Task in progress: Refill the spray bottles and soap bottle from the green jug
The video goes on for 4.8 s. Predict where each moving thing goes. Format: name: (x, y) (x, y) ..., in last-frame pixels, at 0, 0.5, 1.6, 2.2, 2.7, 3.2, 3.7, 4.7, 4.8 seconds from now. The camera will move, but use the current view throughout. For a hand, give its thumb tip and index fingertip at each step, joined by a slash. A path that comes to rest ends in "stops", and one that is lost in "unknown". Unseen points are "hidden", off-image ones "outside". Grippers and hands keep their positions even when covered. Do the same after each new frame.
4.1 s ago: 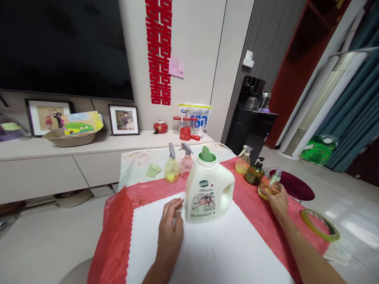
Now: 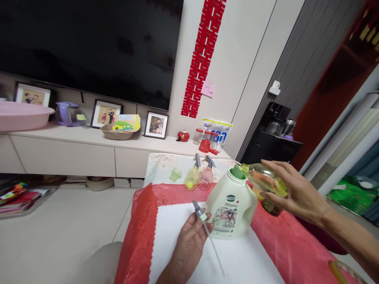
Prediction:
yellow translucent spray bottle: (266, 181) (265, 177) hidden (254, 163) (257, 166) (274, 243) (253, 276) (221, 243) (221, 243)

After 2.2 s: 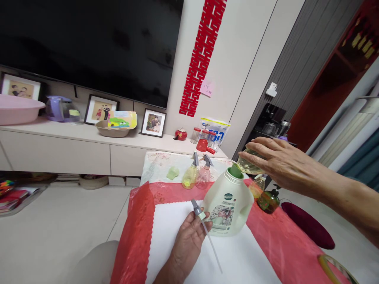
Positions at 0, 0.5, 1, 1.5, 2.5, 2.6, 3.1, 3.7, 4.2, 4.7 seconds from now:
yellow translucent spray bottle: (252, 163) (255, 165) (269, 239) (248, 271) (219, 240) (218, 240) (215, 242) (210, 240) (216, 245) (214, 246)
grey trigger spray head with tube: (198, 210) (198, 209) (193, 206) (193, 206) (195, 206) (195, 206) (192, 204) (186, 203) (192, 203) (193, 204)
left hand: (202, 216)/(201, 210) (202, 217)/(200, 210) (199, 214)/(196, 207) (199, 213)/(197, 207) (200, 216)/(202, 207) (200, 216)/(202, 207) (197, 212)/(200, 209) (190, 208)/(192, 206) (194, 211)/(197, 208) (194, 211)/(198, 208)
right hand: (262, 162)/(241, 156) (262, 169)/(244, 157) (266, 254)/(265, 213) outside/(249, 245) (216, 251)/(223, 219) (216, 252)/(223, 219) (212, 253)/(220, 221) (225, 244)/(223, 223) (226, 247)/(227, 227) (228, 247)/(227, 230)

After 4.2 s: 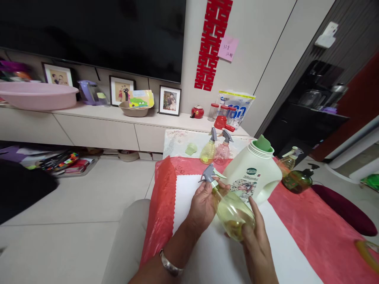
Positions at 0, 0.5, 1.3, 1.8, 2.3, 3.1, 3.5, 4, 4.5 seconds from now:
yellow translucent spray bottle: (235, 214) (233, 215) (230, 211) (231, 212) (234, 217) (229, 215) (226, 214) (229, 213) (227, 222)
right hand: (246, 217)/(247, 200) (248, 217)/(246, 202) (242, 229)/(244, 207) (248, 220)/(243, 207) (232, 233)/(244, 211) (240, 218)/(225, 214) (223, 233)/(240, 205) (230, 226)/(243, 201) (246, 222)/(224, 212)

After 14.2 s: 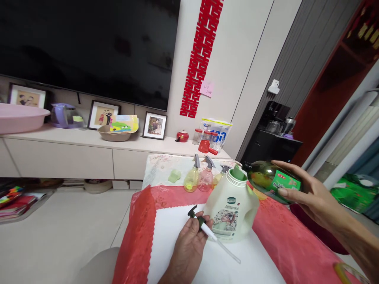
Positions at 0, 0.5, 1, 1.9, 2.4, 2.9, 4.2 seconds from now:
dark green soap bottle: (274, 181) (273, 177) (271, 175) (268, 170) (267, 166) (263, 162) (269, 170)

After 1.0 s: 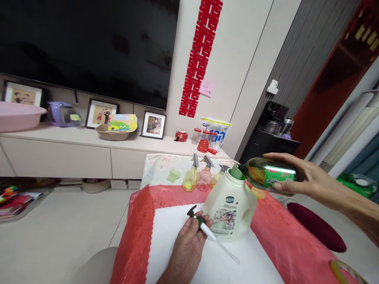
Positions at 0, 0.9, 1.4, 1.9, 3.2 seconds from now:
dark green soap bottle: (269, 174) (266, 170) (265, 166) (262, 162) (268, 169)

